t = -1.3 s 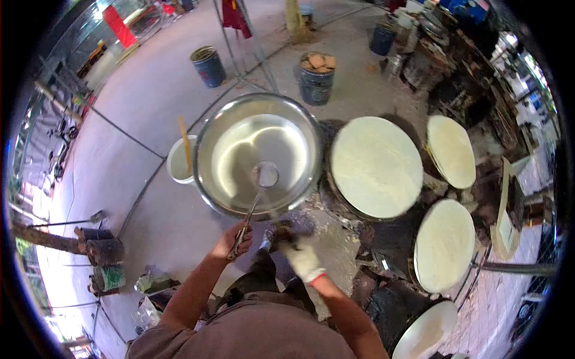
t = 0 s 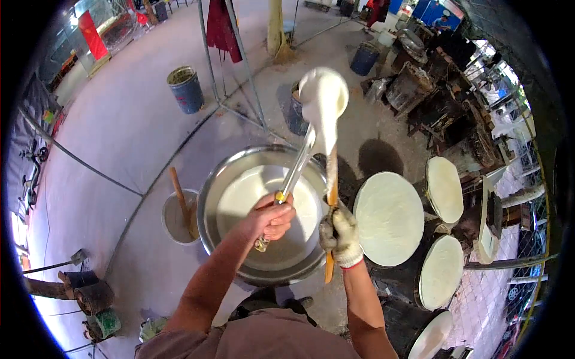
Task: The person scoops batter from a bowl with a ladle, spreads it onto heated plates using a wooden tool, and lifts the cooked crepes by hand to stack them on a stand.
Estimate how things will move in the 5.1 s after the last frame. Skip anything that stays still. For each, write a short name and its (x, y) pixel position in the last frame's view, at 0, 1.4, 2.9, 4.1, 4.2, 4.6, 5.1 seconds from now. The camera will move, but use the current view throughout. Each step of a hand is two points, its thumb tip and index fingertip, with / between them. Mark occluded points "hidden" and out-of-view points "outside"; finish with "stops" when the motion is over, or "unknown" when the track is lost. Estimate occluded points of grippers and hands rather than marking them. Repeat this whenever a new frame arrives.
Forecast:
long-handled metal ladle: (301, 157) outside outside outside outside outside outside
long flat wooden spreader: (332, 193) outside outside outside outside outside outside
left hand: (287, 206)/(285, 210) outside outside outside outside outside outside
right hand: (338, 210)/(327, 203) outside outside outside outside outside outside

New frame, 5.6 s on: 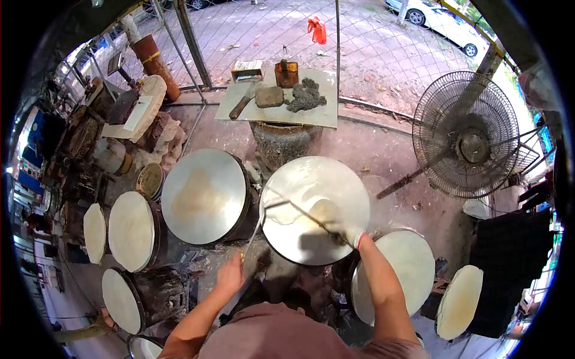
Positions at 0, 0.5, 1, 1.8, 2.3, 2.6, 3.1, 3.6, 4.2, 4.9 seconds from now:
long-handled metal ladle: (257, 229) (260, 252) (239, 257) (133, 245) (157, 269) (198, 297) (232, 300) (223, 284) (249, 292) (273, 263)
long flat wooden spreader: (310, 216) (319, 231) (317, 263) (266, 263) (274, 270) (317, 277) (312, 288) (342, 265) (341, 253) (335, 271)
left hand: (241, 268)/(238, 256) (235, 295)/(234, 283) (216, 290)/(216, 278) (137, 281)/(142, 275) (163, 302)/(165, 296) (199, 326)/(205, 321) (228, 331)/(234, 325) (212, 315)/(218, 310) (234, 317)/(241, 312) (273, 288)/(269, 286)
right hand: (329, 226)/(327, 230) (337, 243)/(333, 241) (314, 287)/(313, 284) (251, 268)/(253, 265) (273, 292)/(272, 290) (314, 298)/(315, 295) (316, 309)/(320, 301) (332, 283)/(338, 273) (333, 263)/(336, 257) (331, 285)/(327, 287)

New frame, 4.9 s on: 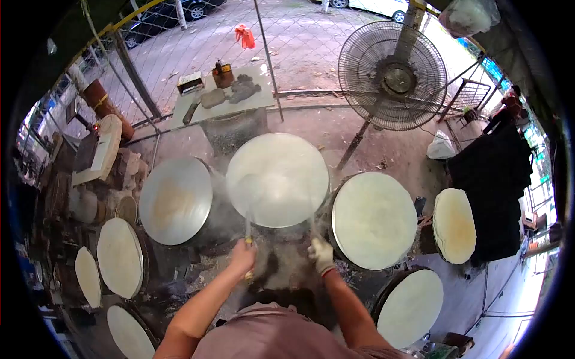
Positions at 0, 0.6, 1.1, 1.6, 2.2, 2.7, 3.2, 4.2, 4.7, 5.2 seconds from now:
long-handled metal ladle: (248, 223) (249, 227) (159, 201) (159, 180) (138, 184) (130, 197) (124, 216) (102, 234) (108, 264) (116, 273)
long flat wooden spreader: (313, 224) (291, 229) (246, 205) (197, 196) (186, 190) (162, 191) (166, 189) (159, 181) (156, 201) (170, 206)
left hand: (256, 247)/(252, 247) (250, 253)/(249, 256) (174, 243)/(172, 237) (157, 206)/(156, 203) (136, 212)/(133, 201) (124, 225)/(124, 212) (119, 242)/(119, 232) (119, 253)/(118, 251) (124, 274)/(124, 273) (135, 283)/(134, 282)
right hand: (314, 240)/(311, 243) (293, 237)/(294, 230) (255, 223)/(253, 221) (201, 215)/(207, 208) (185, 205)/(191, 201) (167, 200)/(173, 197) (170, 199)/(174, 196) (167, 187)/(169, 186) (163, 189)/(167, 193) (181, 196)/(184, 199)

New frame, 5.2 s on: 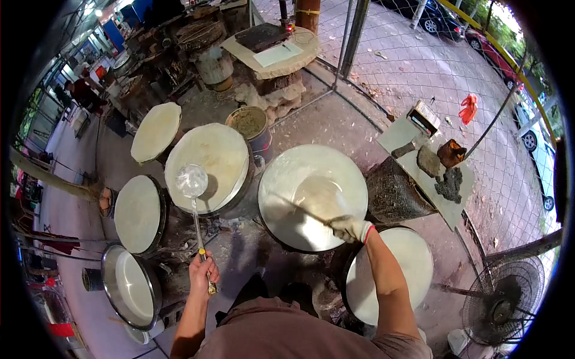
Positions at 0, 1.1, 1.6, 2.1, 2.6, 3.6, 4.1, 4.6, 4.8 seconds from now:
long-handled metal ladle: (197, 224) (141, 230) (147, 235) (186, 258) (229, 266) (217, 251) (214, 250) (234, 254) (239, 257)
long flat wooden spreader: (313, 215) (237, 232) (282, 253) (308, 267) (316, 268) (320, 261) (328, 240) (335, 215) (327, 232)
left hand: (210, 259)/(210, 255) (139, 260)/(141, 255) (146, 264)/(148, 262) (184, 291)/(189, 290) (220, 301)/(226, 297) (204, 282)/(210, 280) (202, 281)/(207, 277) (222, 282)/(226, 280) (228, 286)/(232, 283)
right hand: (333, 225)/(331, 226) (224, 241)/(233, 241) (265, 263)/(267, 262) (302, 284)/(304, 280) (317, 291)/(321, 285) (311, 286)/(319, 278) (325, 249)/(328, 246) (339, 234)/(345, 229) (330, 248)/(331, 239)

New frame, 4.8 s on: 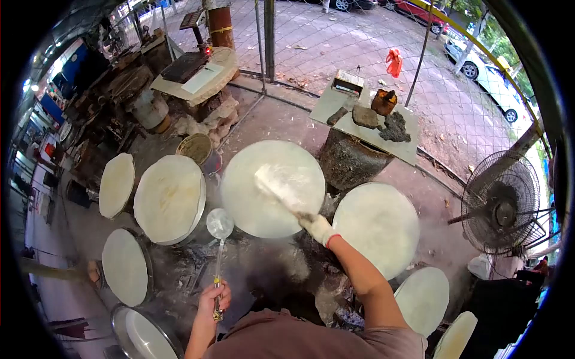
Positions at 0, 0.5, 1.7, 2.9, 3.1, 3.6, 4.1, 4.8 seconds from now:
long-handled metal ladle: (220, 257) (231, 241) (183, 286) (109, 323) (104, 317) (95, 307) (95, 303) (127, 347)
long flat wooden spreader: (292, 209) (307, 228) (258, 242) (126, 334) (119, 324) (108, 310) (107, 306) (135, 354)
large round cooked crepe: (169, 198) (169, 198) (169, 198) (140, 208) (112, 193) (103, 182) (116, 186) (116, 186)
left hand: (221, 288)/(224, 284) (239, 265)/(236, 269) (192, 305)/(196, 315) (117, 334)/(121, 335) (112, 326)/(116, 327) (101, 314)/(105, 314) (100, 310)/(104, 311) (133, 352)/(137, 353)
right hand: (301, 222)/(300, 214) (315, 246)/(312, 241) (270, 257)/(269, 250) (119, 204)/(118, 199) (80, 190)/(81, 185) (107, 155)/(107, 157) (109, 165)/(119, 163) (131, 352)/(130, 349)

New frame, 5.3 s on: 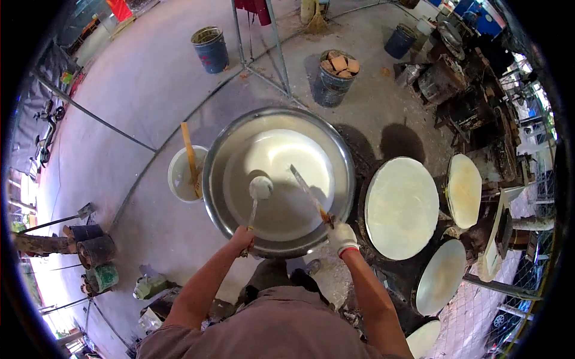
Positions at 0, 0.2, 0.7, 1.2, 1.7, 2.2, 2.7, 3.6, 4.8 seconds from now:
long-handled metal ladle: (253, 213) (266, 185) (286, 198) (285, 109) (389, 294) (466, 328) (453, 300) (470, 265) (464, 252)
long flat wooden spreader: (317, 205) (317, 196) (311, 217) (375, 190) (405, 284) (417, 336) (436, 320) (447, 294) (458, 298)
left hand: (256, 234)/(254, 237) (260, 211)/(258, 208) (285, 215)/(281, 217) (276, 203)/(268, 197) (367, 320)/(361, 325) (451, 338)/(449, 340) (441, 303)/(444, 297) (456, 262)/(465, 255) (446, 257)/(454, 252)
right hand: (327, 226)/(332, 224) (328, 205)/(330, 206) (312, 216)/(309, 222) (383, 226)/(363, 203) (400, 306)/(400, 296) (403, 352)/(411, 344) (428, 325)/(428, 324) (443, 298)/(441, 297) (452, 299)/(451, 296)

